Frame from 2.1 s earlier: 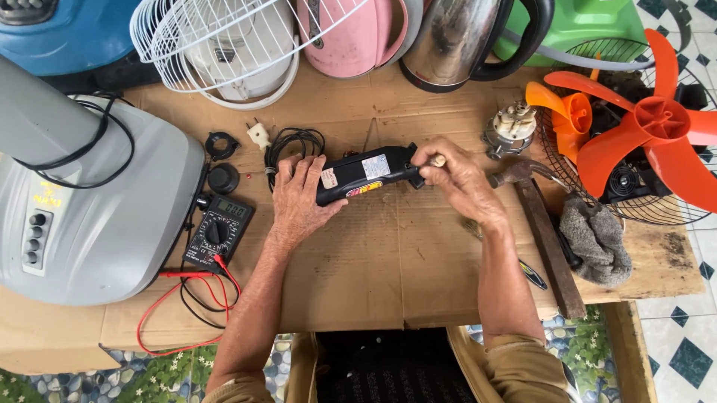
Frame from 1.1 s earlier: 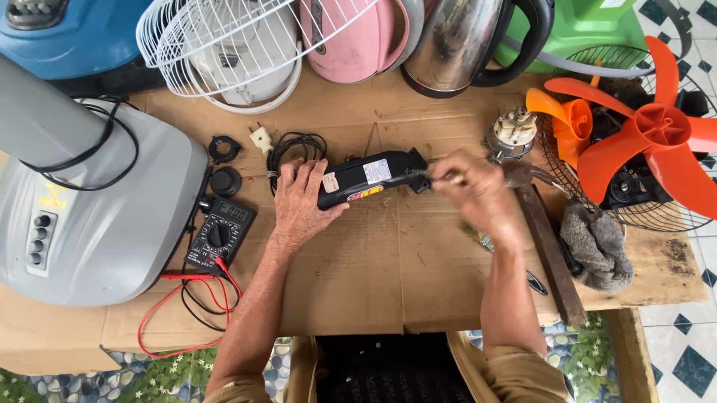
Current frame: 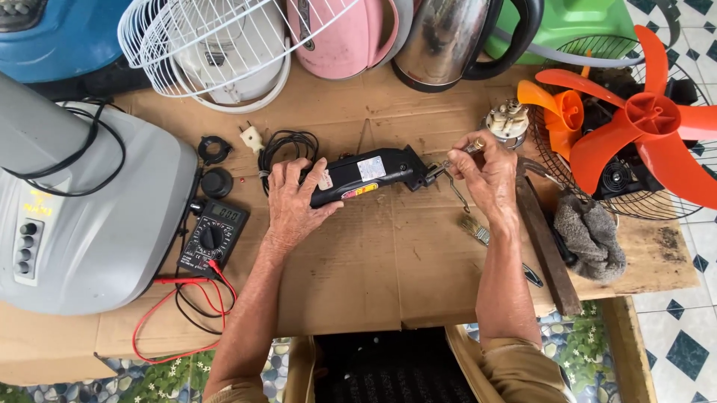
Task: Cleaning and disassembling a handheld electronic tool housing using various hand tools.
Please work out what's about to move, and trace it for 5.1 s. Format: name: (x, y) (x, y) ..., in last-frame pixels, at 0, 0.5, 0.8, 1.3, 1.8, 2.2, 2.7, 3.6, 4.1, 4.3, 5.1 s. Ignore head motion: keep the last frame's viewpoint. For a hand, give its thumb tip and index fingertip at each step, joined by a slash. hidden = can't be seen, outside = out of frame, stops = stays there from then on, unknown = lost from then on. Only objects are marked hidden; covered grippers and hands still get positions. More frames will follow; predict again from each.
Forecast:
clear-handled tester screwdriver: (455, 159) (446, 169) (441, 167) (443, 170) (440, 181) (446, 163) (434, 156) (437, 161) stops
right hand: (451, 152)/(456, 150) (432, 172)/(435, 166) (421, 164)/(433, 144) (434, 174)/(431, 165) (431, 193)/(426, 184) (467, 152)/(468, 142) (439, 156)/(441, 143) (429, 162)/(442, 154) (443, 151)/(456, 145) (440, 158)/(446, 148) (450, 148)/(457, 146)

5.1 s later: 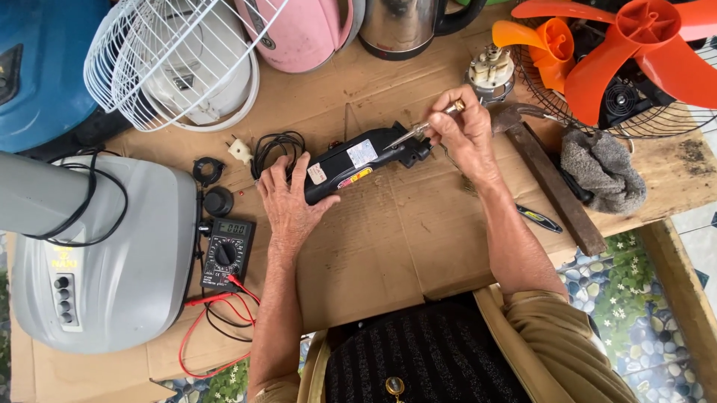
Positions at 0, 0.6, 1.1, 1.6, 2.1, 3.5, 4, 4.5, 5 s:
clear-handled tester screwdriver: (423, 125) (428, 123) (424, 126) (420, 123) (424, 118) (443, 107) (431, 107) (432, 121) (361, 169)
left hand: (336, 197)/(306, 154) (334, 193)/(309, 158) (334, 194)/(308, 158) (334, 191)/(310, 155) (335, 191)/(310, 155) (340, 190)/(315, 163) stops
right hand: (430, 113)/(437, 110) (434, 108)/(441, 105) (415, 124)/(429, 103) (406, 120)/(419, 96) (419, 115)/(433, 95) (436, 102)/(445, 94) (418, 111)/(438, 96) (419, 119)/(427, 106) (362, 163)/(351, 155)

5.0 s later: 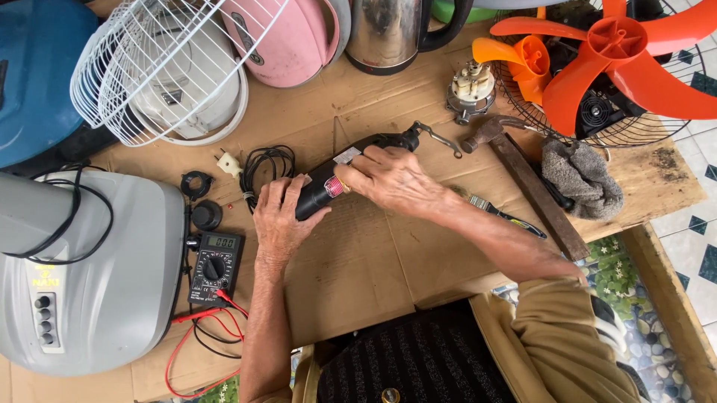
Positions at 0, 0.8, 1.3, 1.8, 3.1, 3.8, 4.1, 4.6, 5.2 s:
black plastic housing with stickers: (334, 179) (332, 173) (330, 167) (325, 161) stops
clear-handled tester screwdriver: (350, 184) (377, 133) (411, 131) (415, 129) (403, 148) (408, 139) (405, 138) (403, 146) (402, 144)
left hand: (328, 205)/(303, 177) (315, 199)/(286, 175) (307, 193)/(263, 166) (293, 188)/(279, 162) stops
right hand: (350, 178)/(339, 170) (367, 144)/(366, 121) (416, 126)/(423, 116) (426, 126)/(434, 114) (398, 153)/(409, 144) (420, 142)/(418, 137) (420, 144)/(417, 138) (403, 147)/(410, 137) (397, 146)/(405, 137)

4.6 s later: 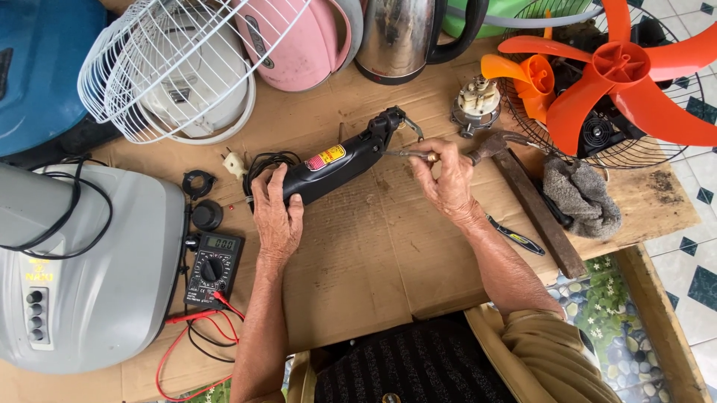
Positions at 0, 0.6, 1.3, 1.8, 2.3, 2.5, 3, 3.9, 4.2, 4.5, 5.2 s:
left hand: (295, 195)/(285, 165) (295, 195)/(284, 164) (296, 194)/(285, 164) (295, 194)/(258, 161) (296, 194)/(270, 160) (296, 194)/(272, 162) (296, 193)/(273, 162) (295, 193)/(274, 162) (297, 194)/(274, 162) stops
right hand: (411, 155)/(419, 145) (406, 154)/(414, 145) (403, 155)/(413, 151) (406, 157)/(418, 142) (406, 156)/(411, 152) (412, 159)/(418, 152) (402, 162)/(407, 157) stops

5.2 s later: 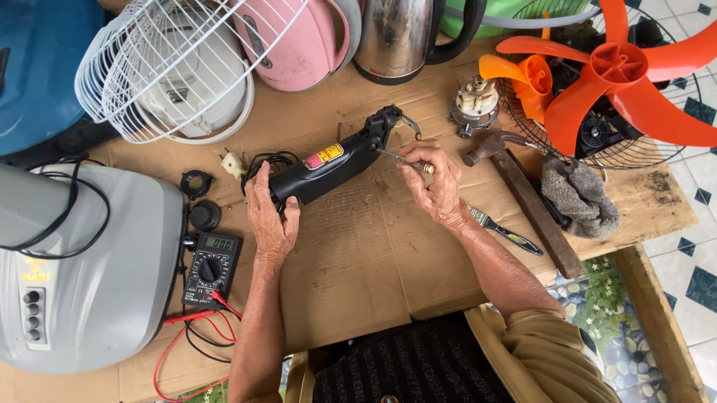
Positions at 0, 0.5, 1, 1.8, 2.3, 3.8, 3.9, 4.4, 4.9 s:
clear-handled tester screwdriver: (406, 160) (398, 162) (386, 163) (410, 154) (404, 158) (391, 151) (391, 148) (394, 138) (392, 148)
left hand: (292, 199)/(266, 162) (297, 204)/(282, 171) (302, 204)/(282, 171) (302, 198)/(281, 170) (296, 193)/(274, 165) (298, 193)/(279, 168) stops
right hand: (402, 164)/(407, 159) (397, 164)/(406, 158) (384, 166)/(391, 158) (410, 154)/(415, 150) (403, 168)/(407, 160) (393, 159)/(388, 154) (394, 155)/(390, 149) (401, 155)/(400, 133) (394, 163)/(398, 153)

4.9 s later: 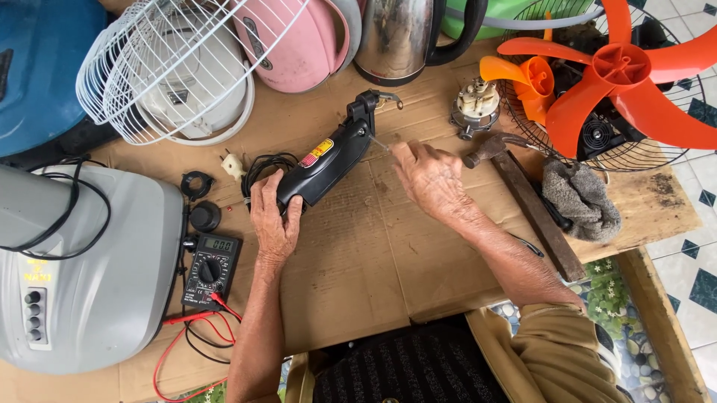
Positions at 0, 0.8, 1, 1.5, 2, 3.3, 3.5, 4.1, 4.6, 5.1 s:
black plastic housing with stickers: (326, 160) (325, 160) (323, 160) (312, 172) (310, 174) (313, 178) (318, 177) (328, 178) stops
clear-handled tester screwdriver: (391, 151) (391, 147) (390, 145) (375, 148) (366, 142) (390, 169) (403, 167) (407, 209) (412, 206) (412, 206)
left hand: (296, 195)/(281, 171) (295, 195)/(282, 169) (295, 194)/(281, 169) (257, 184)/(259, 174) (254, 185)/(259, 179) (269, 191)/(264, 175) (274, 195)/(266, 175) (283, 202)/(275, 176) (295, 207)/(282, 181) (311, 203)/(289, 181)
right hand: (394, 166)/(397, 156) (392, 158)/(396, 148) (387, 150)/(409, 155) (377, 155)/(374, 140) (361, 146)/(360, 135) (398, 180)/(401, 168) (411, 173)/(414, 164) (421, 214)/(417, 204) (486, 209)/(494, 192) (511, 221)/(531, 204)

